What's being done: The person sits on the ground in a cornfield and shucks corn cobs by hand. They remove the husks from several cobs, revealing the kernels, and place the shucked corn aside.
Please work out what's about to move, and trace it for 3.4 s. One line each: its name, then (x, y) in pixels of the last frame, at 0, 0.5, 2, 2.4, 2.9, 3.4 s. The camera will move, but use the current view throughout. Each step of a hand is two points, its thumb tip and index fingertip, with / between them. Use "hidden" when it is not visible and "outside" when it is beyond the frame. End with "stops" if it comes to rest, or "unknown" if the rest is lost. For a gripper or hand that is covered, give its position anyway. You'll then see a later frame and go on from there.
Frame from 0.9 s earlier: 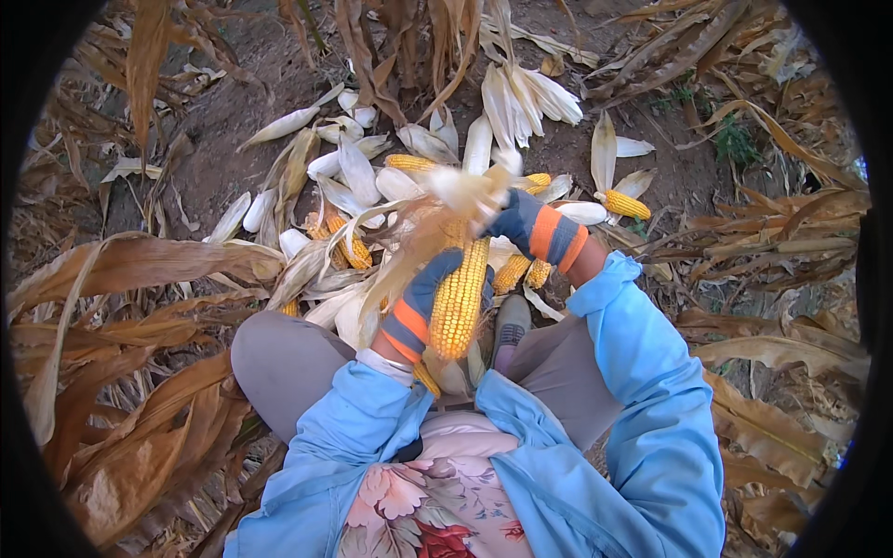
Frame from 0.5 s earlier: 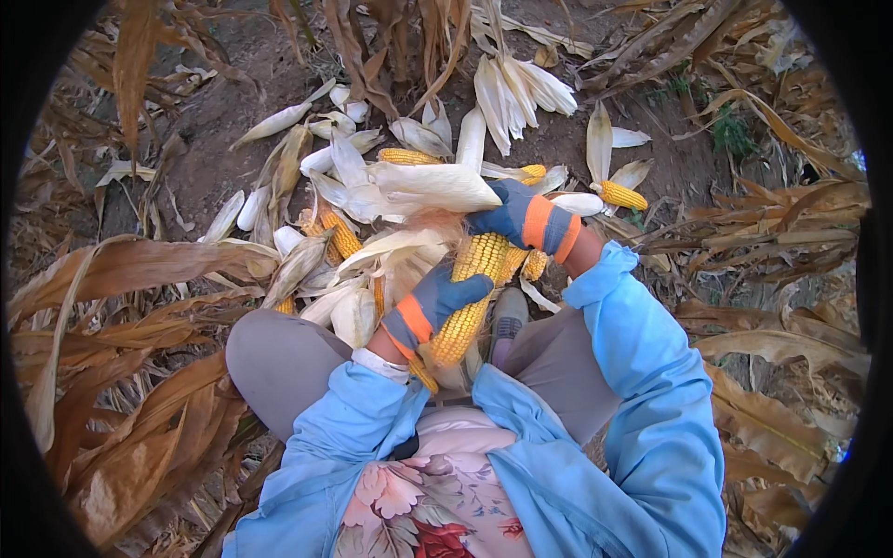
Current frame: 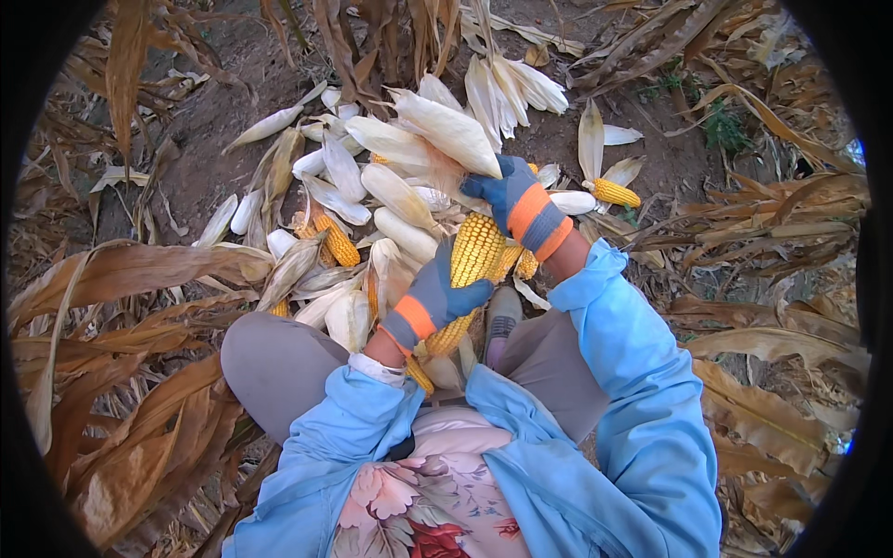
yellow corn cob with peeled-back husk: (467, 276) (471, 279) (442, 292) (443, 282) (437, 294) (456, 287)
left hand: (490, 283)/(475, 237) (486, 286)/(490, 238) (410, 271)/(461, 280) (409, 258)/(470, 259) (404, 276)/(460, 271) (427, 281)/(481, 268)
right hand: (464, 184)/(463, 172) (488, 148)/(483, 140) (489, 123)/(468, 134) (468, 117)/(461, 122) (505, 128)/(493, 150) (514, 119)/(497, 139)

